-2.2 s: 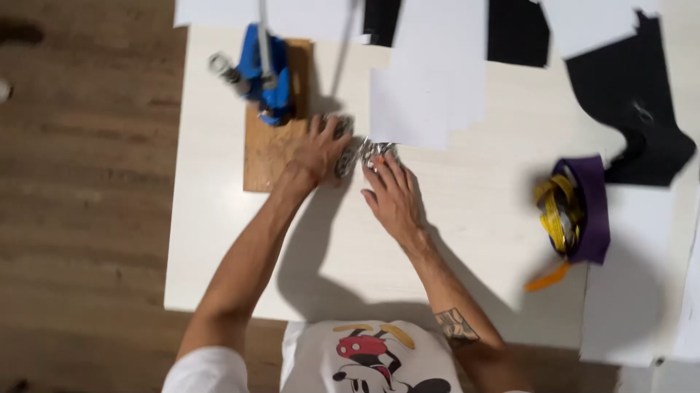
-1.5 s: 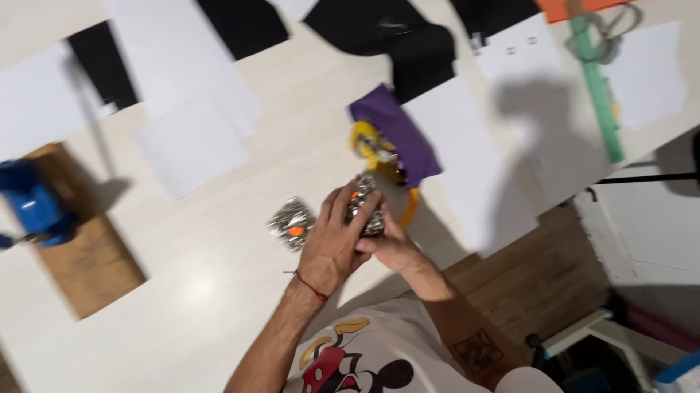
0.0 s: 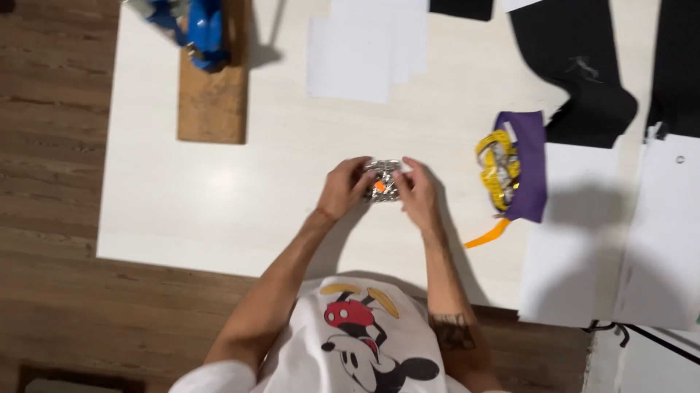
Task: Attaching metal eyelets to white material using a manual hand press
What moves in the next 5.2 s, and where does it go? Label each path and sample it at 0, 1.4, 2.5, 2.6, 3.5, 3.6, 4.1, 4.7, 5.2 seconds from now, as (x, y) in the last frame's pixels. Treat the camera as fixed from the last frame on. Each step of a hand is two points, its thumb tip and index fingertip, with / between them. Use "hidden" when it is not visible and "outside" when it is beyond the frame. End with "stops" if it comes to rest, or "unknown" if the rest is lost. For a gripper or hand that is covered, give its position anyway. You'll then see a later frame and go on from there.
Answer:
clear bag of metal eyelets with orange sticker: (382, 181) (348, 228) (355, 214) (357, 215) (361, 216) (360, 217) (360, 217) (377, 209) (425, 191)
left hand: (374, 174)/(369, 157) (348, 224)/(347, 220) (366, 231)/(359, 191) (367, 232)/(359, 192) (367, 233)/(361, 200) (366, 233)/(361, 200) (367, 231)/(364, 201) (388, 222)/(380, 192) (344, 75)/(316, 51)
right hand: (394, 173)/(403, 158) (353, 224)/(355, 222) (371, 224)/(362, 210) (368, 229)/(362, 215) (366, 225)/(368, 211) (362, 227)/(364, 213) (361, 227)/(359, 215) (380, 215)/(379, 204) (447, 189)/(450, 181)

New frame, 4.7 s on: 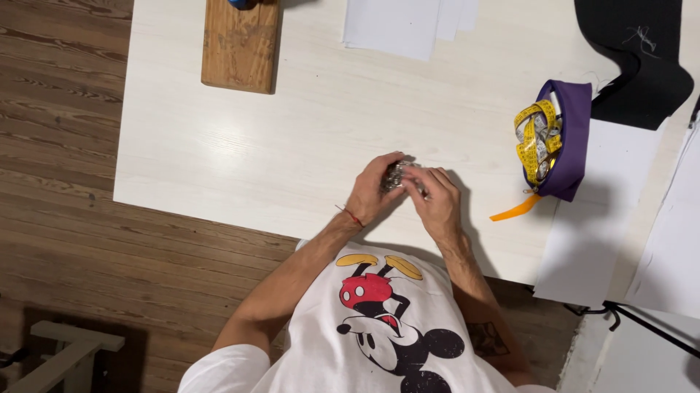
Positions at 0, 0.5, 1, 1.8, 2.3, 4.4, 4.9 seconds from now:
clear bag of metal eyelets with orange sticker: (398, 175) (449, 161) (472, 156) stops
small square of white material: (390, 24) (390, 24) outside (175, 35) outside outside outside
left hand: (409, 190)/(403, 158) (375, 27)/outside (336, 12)/(333, 3) (197, 34)/(189, 15) outside outside outside
right hand: (403, 180)/(403, 169) (474, 159)/(478, 152) (486, 153)/(510, 127) (265, 85)/(271, 78) (242, 25)/(245, 20) unknown

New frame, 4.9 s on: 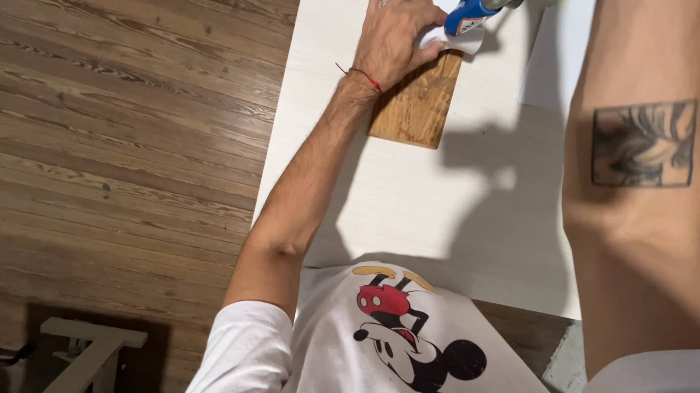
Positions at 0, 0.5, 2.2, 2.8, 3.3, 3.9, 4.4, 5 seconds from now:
small square of white material: (457, 35) (453, 36) (420, 33) (412, 96) (418, 157) (487, 81) (458, 67) (465, 63)
left hand: (442, 41)/(447, 25) (439, 50)/(441, 29) (389, 74)/(365, 26) (382, 140)/(365, 82) (392, 179)/(384, 125) (448, 56)/(447, 28) (408, 42)/(409, 28) (430, 34)/(443, 28)

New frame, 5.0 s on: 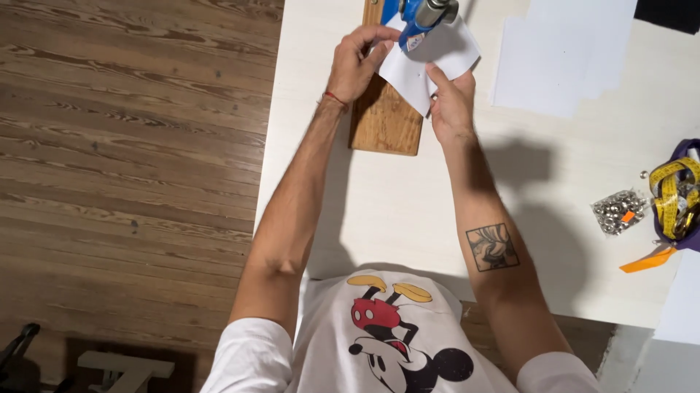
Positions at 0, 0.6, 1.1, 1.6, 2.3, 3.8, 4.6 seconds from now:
small square of white material: (429, 63) (430, 61) (433, 51) (431, 51) (424, 43) (405, 38) (405, 38)
metal lever of the blue hand press: hidden hidden hidden outside outside (449, 28) (452, 22)
left hand: (388, 40)/(399, 34) (407, 55)/(404, 38) (405, 52)/(402, 39) (406, 60)/(402, 43) (411, 61)/(401, 19) (344, 96)/(347, 93) (348, 43)/(343, 31)
right hand: (428, 64)/(441, 48) (432, 64)/(457, 45) unknown

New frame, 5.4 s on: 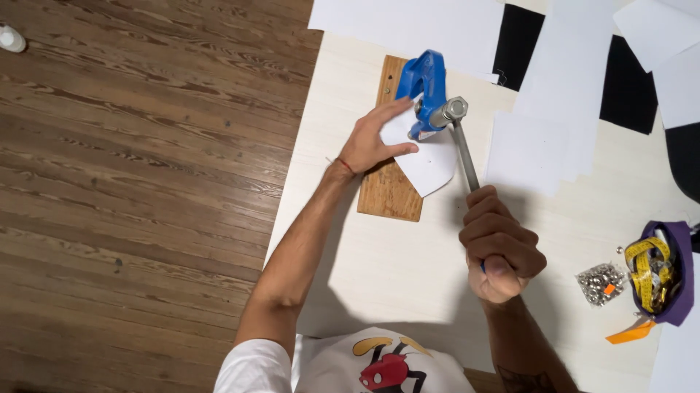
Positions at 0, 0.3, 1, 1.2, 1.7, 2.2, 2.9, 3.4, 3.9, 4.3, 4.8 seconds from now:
small square of white material: (421, 151) (417, 145) (417, 145) (417, 145) (416, 149) (418, 156) (464, 239) (410, 272) (406, 266) stops
metal lever of the blue hand press: (468, 169) (469, 166) (469, 165) (464, 163) (490, 128) (479, 41) (467, 50) hidden hidden hidden hidden
left hand: (418, 152)/(413, 103) (369, 118)/(376, 99) (351, 115)/(366, 101) (360, 133)/(356, 113) (395, 145)/(363, 105) (399, 158)/(366, 121) (410, 257)/(372, 205) (378, 261)/(362, 230) (365, 315)/(335, 280) (483, 389)/(543, 356) outside
right hand: (495, 264)/(468, 265) (495, 265)/(466, 262) (496, 265)/(465, 265) (493, 266)/(462, 266) (579, 138)/(570, 151) (509, 3)/outside (485, 251)/(493, 242) (446, 287)/(449, 287) (489, 322)/(488, 321) (525, 348)/(520, 337) (580, 340)/(578, 332)

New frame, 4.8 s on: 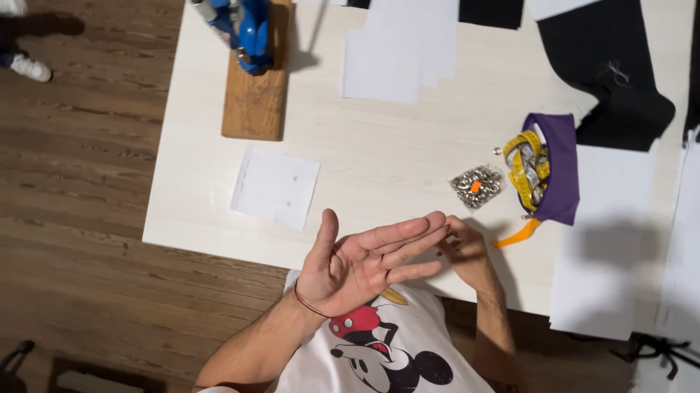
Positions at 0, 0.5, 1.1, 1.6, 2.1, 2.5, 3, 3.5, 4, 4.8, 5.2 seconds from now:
clear bag of metal eyelets with orange sticker: (476, 187) (476, 187) (476, 187) (430, 184) (421, 182) (420, 180) (420, 180) (418, 180) (415, 189) (409, 177) (409, 182)
small silver eyelet: (497, 151) (497, 151) (497, 151) (488, 157) (479, 164) (475, 166) stops
small silver washer ring: hidden hidden hidden (456, 160) (456, 160) (456, 161) (451, 178) (445, 194) stops
left hand: (321, 212)/(426, 224) (402, 250)/(481, 259) (401, 241)/(395, 240) (431, 210)/(432, 181) (420, 188)/(419, 171) (393, 186)/(388, 170) (396, 192)/(391, 174) (423, 183)/(420, 166) (417, 191)/(410, 176) (415, 186)/(411, 160) (290, 192)/(276, 181)
right hand: (435, 236)/(434, 228) (479, 279)/(489, 241) (512, 202)/(508, 184) (494, 155)/(494, 138) (475, 170)/(474, 156) (453, 172)/(460, 161) (450, 180)/(456, 176) (448, 178)/(443, 168) (419, 175)/(425, 169) (434, 167)/(438, 161) (443, 222)/(446, 217)

